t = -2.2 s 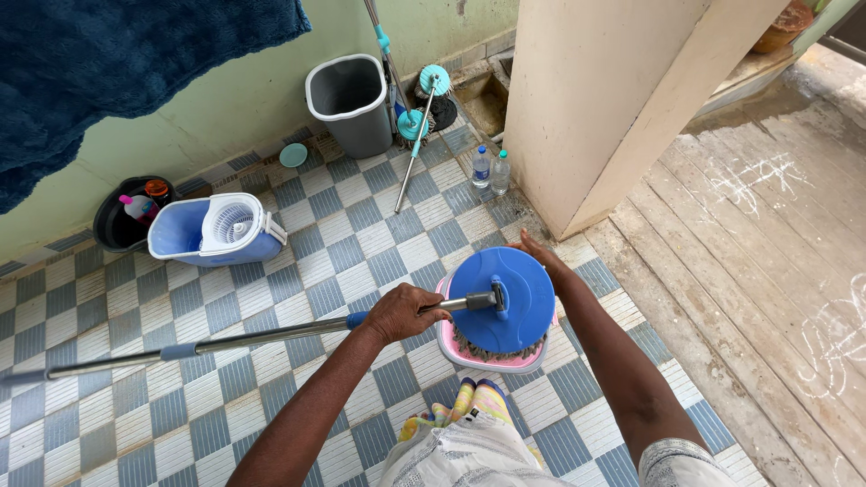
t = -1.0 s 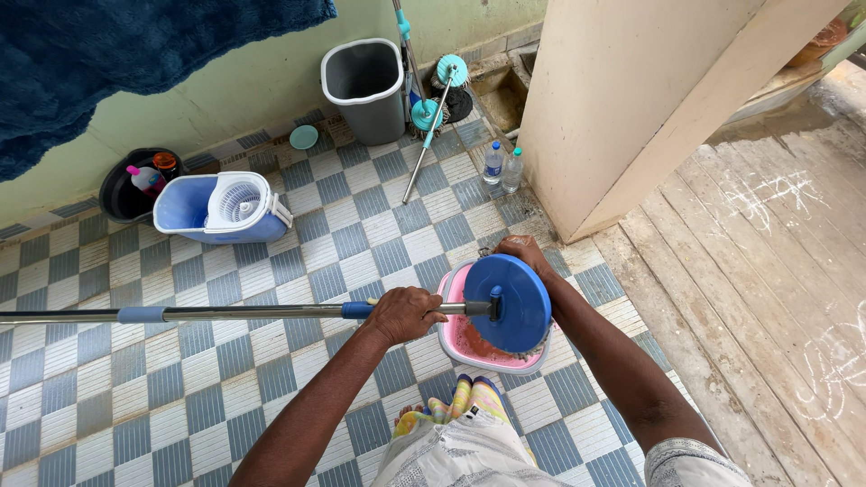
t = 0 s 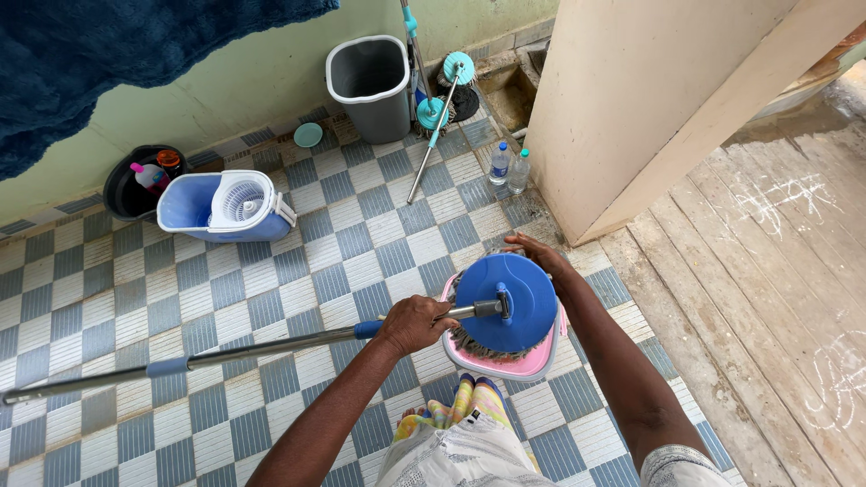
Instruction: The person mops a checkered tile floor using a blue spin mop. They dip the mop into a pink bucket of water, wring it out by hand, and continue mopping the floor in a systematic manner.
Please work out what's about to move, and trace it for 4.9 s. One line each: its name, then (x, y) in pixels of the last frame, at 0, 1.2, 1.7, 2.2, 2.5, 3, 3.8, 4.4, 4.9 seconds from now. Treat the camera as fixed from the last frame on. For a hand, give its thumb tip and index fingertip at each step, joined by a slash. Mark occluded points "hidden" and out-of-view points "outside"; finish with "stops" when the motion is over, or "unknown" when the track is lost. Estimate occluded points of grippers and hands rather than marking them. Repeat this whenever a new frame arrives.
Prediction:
blue spin mop with steel handle: (467, 311) (482, 276) (482, 279) (480, 276) (484, 267) (482, 255) (486, 257) (488, 242) (502, 242)
left hand: (458, 326)/(446, 321) (467, 304)/(457, 313) (467, 305)/(457, 318) (468, 305)/(462, 310) (473, 296)/(466, 307) (477, 289)/(469, 302) (477, 291)/(474, 295) (478, 275)/(475, 283) (494, 275)/(491, 281)
right hand: (520, 236)/(507, 241) (562, 238)/(534, 239) (554, 246)/(542, 242) (564, 242)/(533, 243) (574, 274)/(545, 276) (566, 265)/(532, 253) (555, 256)/(536, 243) (561, 278)/(539, 281) (543, 268)/(516, 250)

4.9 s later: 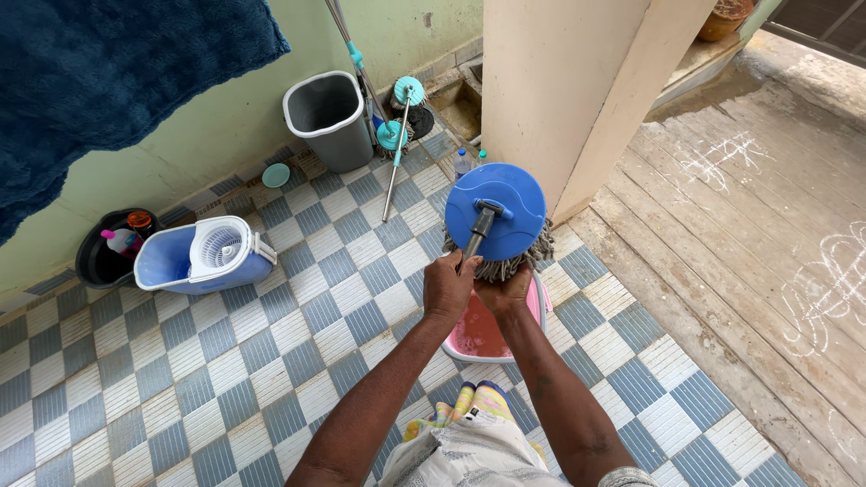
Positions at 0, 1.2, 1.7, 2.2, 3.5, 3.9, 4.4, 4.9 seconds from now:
blue spin mop with steel handle: (479, 230) (483, 232) (486, 232) (522, 240) (521, 260) (515, 259) (488, 244) (478, 272)
left hand: (477, 259)/(476, 265) (484, 264)/(481, 270) (484, 266)/(481, 271) (516, 276)/(507, 283) (515, 296)/(509, 306) (507, 291)/(505, 301) (479, 278)/(480, 285) (464, 300)/(464, 304)
right hand: (522, 248)/(494, 238) (524, 227)/(503, 220) (525, 243)/(497, 237) (491, 276)/(463, 285) (541, 244)/(522, 233) (534, 244)/(514, 233) (555, 251)/(531, 243) (523, 218)/(497, 216)

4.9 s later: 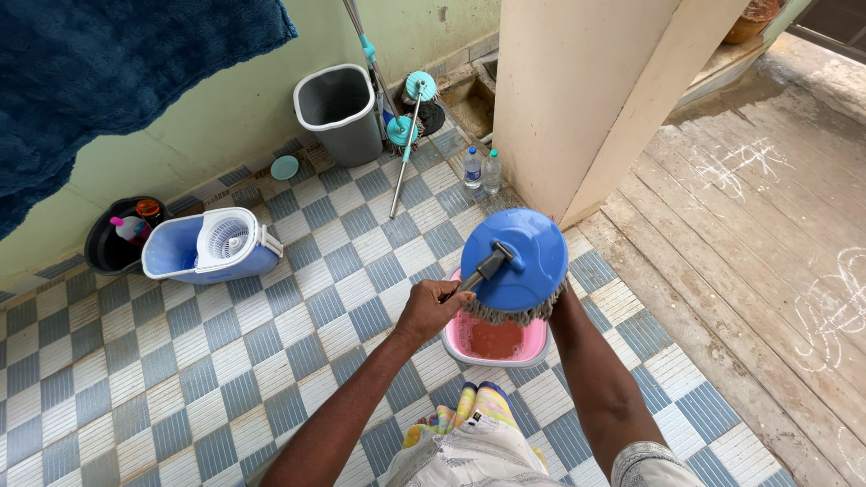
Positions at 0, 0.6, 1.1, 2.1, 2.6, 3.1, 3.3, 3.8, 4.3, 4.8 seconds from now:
blue spin mop with steel handle: (486, 268) (482, 280) (482, 287) (475, 274) (479, 267) (494, 279) stops
left hand: (470, 295)/(470, 299) (465, 304)/(458, 308) (466, 311)/(457, 316) (463, 300)/(458, 305) (470, 290)/(463, 298) (488, 301)/(479, 308) stops
right hand: (533, 215)/(507, 213) (530, 215)/(525, 205) (523, 216)/(514, 208) (549, 227)/(524, 236) (552, 244)/(531, 255) (559, 258)/(526, 258) (560, 261)/(529, 258) (552, 265)/(535, 263) (554, 273)/(545, 275) (563, 264)/(551, 272)

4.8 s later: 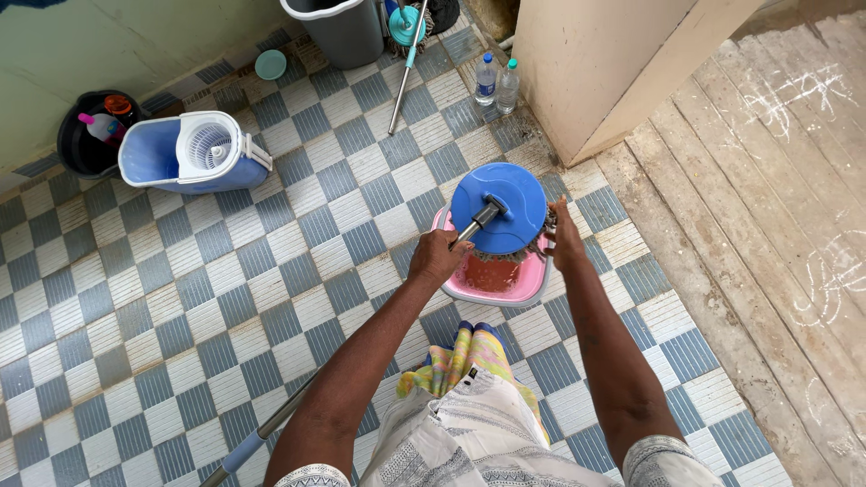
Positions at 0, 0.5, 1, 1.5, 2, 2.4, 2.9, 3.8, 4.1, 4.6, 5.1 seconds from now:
blue spin mop with steel handle: (482, 218) (468, 223) (469, 228) (446, 254) (362, 315) (319, 300) (246, 300) (198, 322) (210, 332) (160, 385) outside
left hand: (471, 246)/(462, 251) (460, 249)/(451, 252) (460, 252)/(450, 259) (450, 266)/(443, 259) (436, 270)/(416, 232) (393, 306)/(384, 285) (286, 292)/(291, 266) (188, 283)/(234, 260) (201, 289)/(240, 266) (216, 289)/(234, 282) (175, 335)/(195, 325)
right hand: (564, 203)/(550, 210) (571, 209)/(566, 209) (568, 212)/(568, 206) (460, 264)/(445, 239) (438, 264)/(430, 255) (424, 251)/(417, 238) (374, 236)/(374, 222) (304, 229)/(298, 216) (299, 224)/(278, 218) (173, 323)/(142, 328) (119, 478)/(72, 483)

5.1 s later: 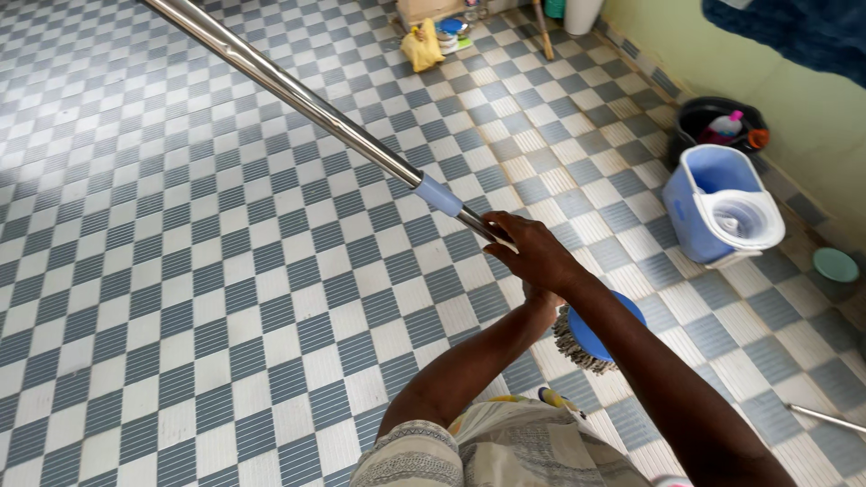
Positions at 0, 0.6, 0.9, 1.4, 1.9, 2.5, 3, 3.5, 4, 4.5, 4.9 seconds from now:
blue spin mop with steel handle: (453, 207) (379, 176) (339, 167) (314, 164) (322, 175) (256, 171) (236, 166) (209, 120) (197, 107) (210, 123) (179, 109)
left hand: (550, 247)/(548, 254) (492, 213)/(496, 219) (464, 198)/(470, 201) (424, 202)/(425, 201) (337, 195)/(311, 162) (287, 154)/(285, 162) (256, 143)/(258, 150) (221, 95)/(237, 119) (234, 120)/(246, 144) (257, 147)/(258, 160) (215, 121)/(212, 130)
right hand: (486, 251)/(484, 219) (417, 238)/(416, 199) (398, 219)/(402, 206) (373, 206)/(362, 173) (390, 210)/(383, 194) (343, 208)/(338, 194) (305, 198)/(300, 182) (278, 168)/(270, 153) (169, 73)/(164, 66) (156, 92)/(159, 87) (148, 95)/(147, 95)

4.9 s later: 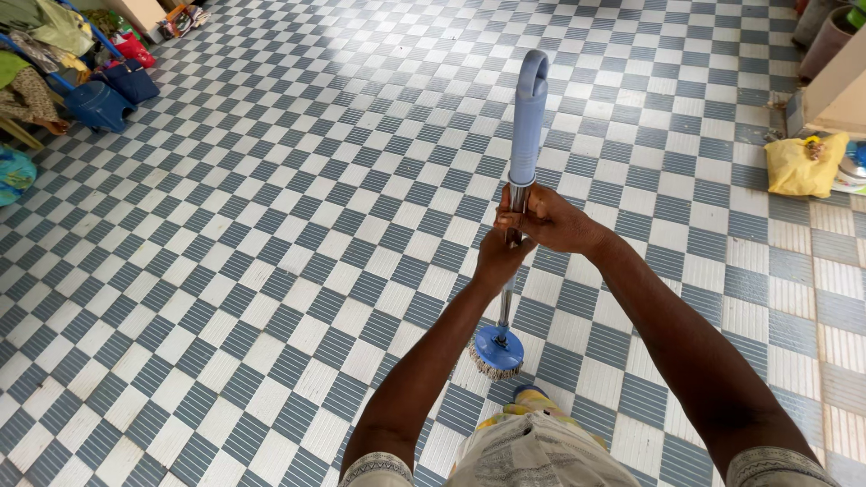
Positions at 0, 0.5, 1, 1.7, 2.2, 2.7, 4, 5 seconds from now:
blue spin mop with steel handle: (516, 223) (526, 179) (555, 123) (570, 93) (551, 81) (530, 24) outside (530, 1)
left hand: (537, 238)/(526, 242) (542, 192)/(529, 211) (564, 147)/(547, 170) (575, 114)/(569, 116) (556, 107)/(553, 108) (540, 55)/(538, 59) (553, 22)/(550, 24) (545, 42)/(547, 41)
right hand: (503, 219)/(501, 213) (528, 149)/(517, 91) outside/(598, 23) (583, 40)/(616, 51) (553, 47)/(585, 47) outside outside outside

